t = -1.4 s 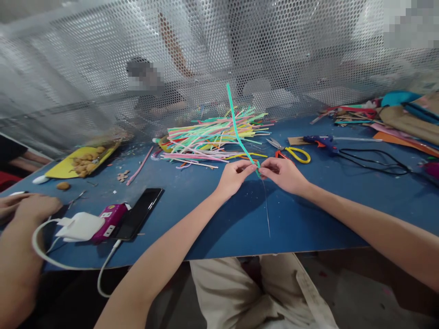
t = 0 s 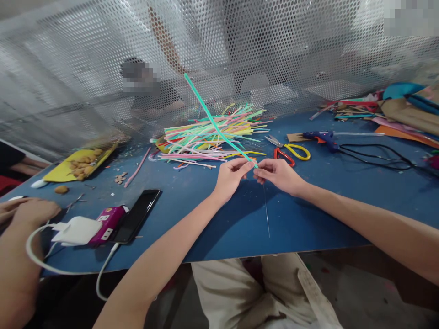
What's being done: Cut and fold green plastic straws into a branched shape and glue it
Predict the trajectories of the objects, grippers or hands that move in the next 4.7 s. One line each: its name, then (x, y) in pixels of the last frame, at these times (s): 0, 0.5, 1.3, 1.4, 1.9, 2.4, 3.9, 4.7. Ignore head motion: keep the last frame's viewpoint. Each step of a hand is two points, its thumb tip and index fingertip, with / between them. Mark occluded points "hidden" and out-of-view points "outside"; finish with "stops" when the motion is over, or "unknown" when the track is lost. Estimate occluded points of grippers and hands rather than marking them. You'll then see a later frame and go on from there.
long green pipe cleaner: (217, 129) (219, 139) (287, 119) (256, 125) (279, 119) (264, 118) (226, 118) (257, 116)
scissors with red and yellow handles: (284, 147) (284, 147) (284, 147) (284, 147) (284, 147) (284, 147) (273, 154) (263, 170)
left hand: (256, 164)/(255, 166) (253, 160)/(253, 164) (264, 177)/(262, 173) (264, 177)/(262, 173) (263, 176)/(262, 172) (262, 176)/(263, 173) (231, 151)/(233, 152) (242, 158)/(245, 163)
right hand: (253, 174)/(256, 175) (254, 173)/(257, 174) (258, 168)/(259, 170) (258, 167)/(259, 169) (260, 164)/(257, 166) (257, 170)/(260, 171) (267, 166)/(279, 163) (256, 182)/(269, 181)

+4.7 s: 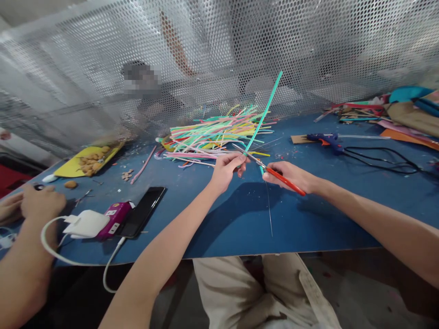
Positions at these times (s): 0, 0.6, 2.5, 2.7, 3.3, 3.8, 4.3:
long green pipe cleaner: (263, 117) (270, 127) (267, 154) (267, 154) (267, 154) (267, 154) (286, 125)
scissors with red and yellow handles: (268, 169) (266, 168) hidden (276, 150) (278, 151) (278, 156) (298, 130)
short green pipe cleaner piece: hidden hidden (239, 151) (240, 151) (238, 151) (236, 150) (248, 156)
left hand: (247, 157)/(249, 163) (247, 160)/(250, 165) (245, 156)/(245, 154) (246, 156)/(246, 154) (243, 155)/(241, 152) (242, 153)/(242, 156) (253, 160)/(255, 162)

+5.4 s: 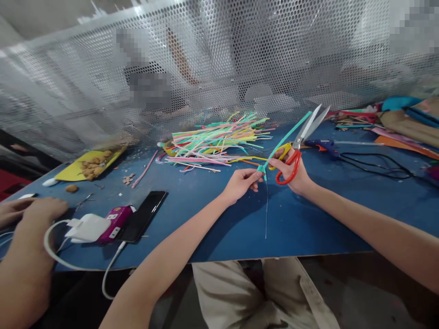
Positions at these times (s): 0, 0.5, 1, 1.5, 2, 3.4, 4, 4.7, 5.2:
long green pipe cleaner: (285, 140) (274, 137) (273, 138) (276, 139) (272, 140) (240, 124) (267, 126) (244, 140) (276, 151)
scissors with red and yellow handles: (296, 147) (278, 154) (274, 156) (275, 155) (275, 154) (276, 156) (271, 171) (279, 157) (282, 160)
left hand: (264, 174)/(265, 178) (264, 176)/(263, 181) (267, 179)/(264, 185) (268, 180)/(263, 186) (267, 183)/(264, 188) (240, 154)/(240, 163) (251, 160)/(252, 167) (250, 165)/(248, 170) (251, 168)/(249, 175)
right hand: (269, 161)/(279, 157) (262, 175)/(270, 165) (262, 175)/(271, 167) (259, 172)/(271, 166) (261, 174)/(270, 166) (267, 168)/(278, 165) (264, 184)/(272, 178) (274, 171)/(286, 162) (269, 165)/(279, 164)

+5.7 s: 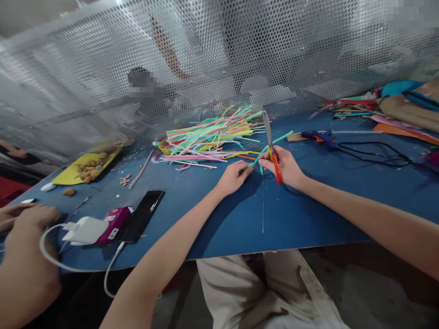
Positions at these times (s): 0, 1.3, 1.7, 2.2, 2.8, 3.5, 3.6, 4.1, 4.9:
scissors with red and yellow handles: (272, 151) (264, 156) (264, 158) (268, 159) (269, 155) (270, 152) stops
left hand: (254, 170)/(254, 175) (256, 175)/(255, 172) (255, 176)/(253, 178) (253, 181)/(245, 181) (250, 181)/(248, 177) (250, 182)/(250, 180) (251, 182)/(249, 181) (253, 170)/(252, 168) (259, 175)/(259, 175)
right hand: (258, 163)/(267, 160) (254, 170)/(261, 162) (254, 172)/(262, 164) (257, 170)/(263, 162) (258, 168)/(264, 161) stops

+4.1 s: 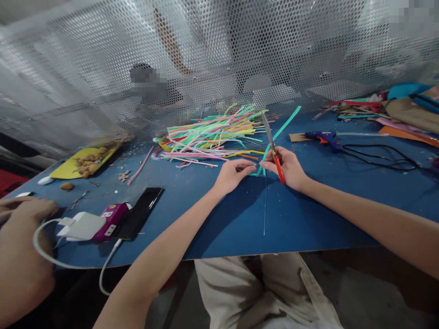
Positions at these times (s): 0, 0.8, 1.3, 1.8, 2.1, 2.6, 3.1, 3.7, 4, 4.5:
long green pipe cleaner: (276, 137) (270, 142) (273, 141) (247, 125) (238, 120) (252, 131) (260, 133) (263, 129) (261, 128) (264, 162)
scissors with red and yellow handles: (275, 152) (275, 151) (280, 147) (273, 152) (277, 155) (273, 169) (274, 169) (273, 169) (271, 170) (272, 158)
short green pipe cleaner piece: hidden (259, 170) (260, 171) (245, 161) (237, 158) (248, 170) (247, 173) (245, 172) (243, 170) (245, 158)
left hand: (256, 169)/(254, 167) (262, 174)/(262, 175) (264, 177)/(264, 176) (250, 159)/(249, 159) (241, 153)/(241, 153) (254, 168)/(254, 168) (254, 168)/(255, 169) (254, 168)/(254, 168) (251, 165)/(251, 167) (249, 160)/(249, 162)
right hand: (260, 166)/(268, 158) (260, 165)/(267, 160) (260, 164)/(270, 157) (262, 163)/(275, 162) (269, 168)/(284, 163) (267, 183)/(279, 178) (269, 184)/(279, 178) (266, 185)/(280, 177) (261, 183)/(274, 180) (264, 169)/(277, 170)

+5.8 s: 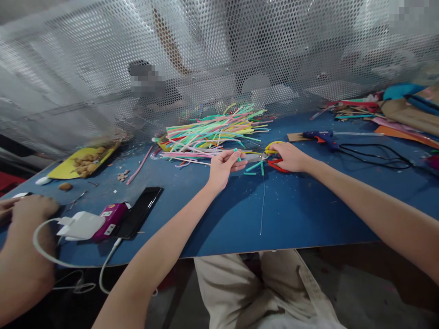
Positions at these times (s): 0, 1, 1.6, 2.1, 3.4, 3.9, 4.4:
long green pipe cleaner: (261, 163) (261, 137) (265, 147) (264, 150) (254, 137) (258, 141) (251, 141)
scissors with red and yellow handles: (265, 156) (288, 132) (278, 142) (277, 144) (273, 164) (273, 167) (270, 168)
short green pipe cleaner piece: (237, 154) (244, 156) (251, 162) (256, 166) (245, 167) (249, 169) (245, 171)
left hand: (240, 152)/(240, 152) (247, 157)/(248, 157) (255, 164)/(254, 165) (258, 169)/(258, 168) (252, 163)/(251, 164) stops
right hand: (275, 161)/(268, 154) (272, 149)/(282, 143) (260, 165)/(270, 157) (259, 163)/(269, 158) (269, 177)/(279, 171) (268, 181)/(277, 175) (264, 181)/(279, 174)

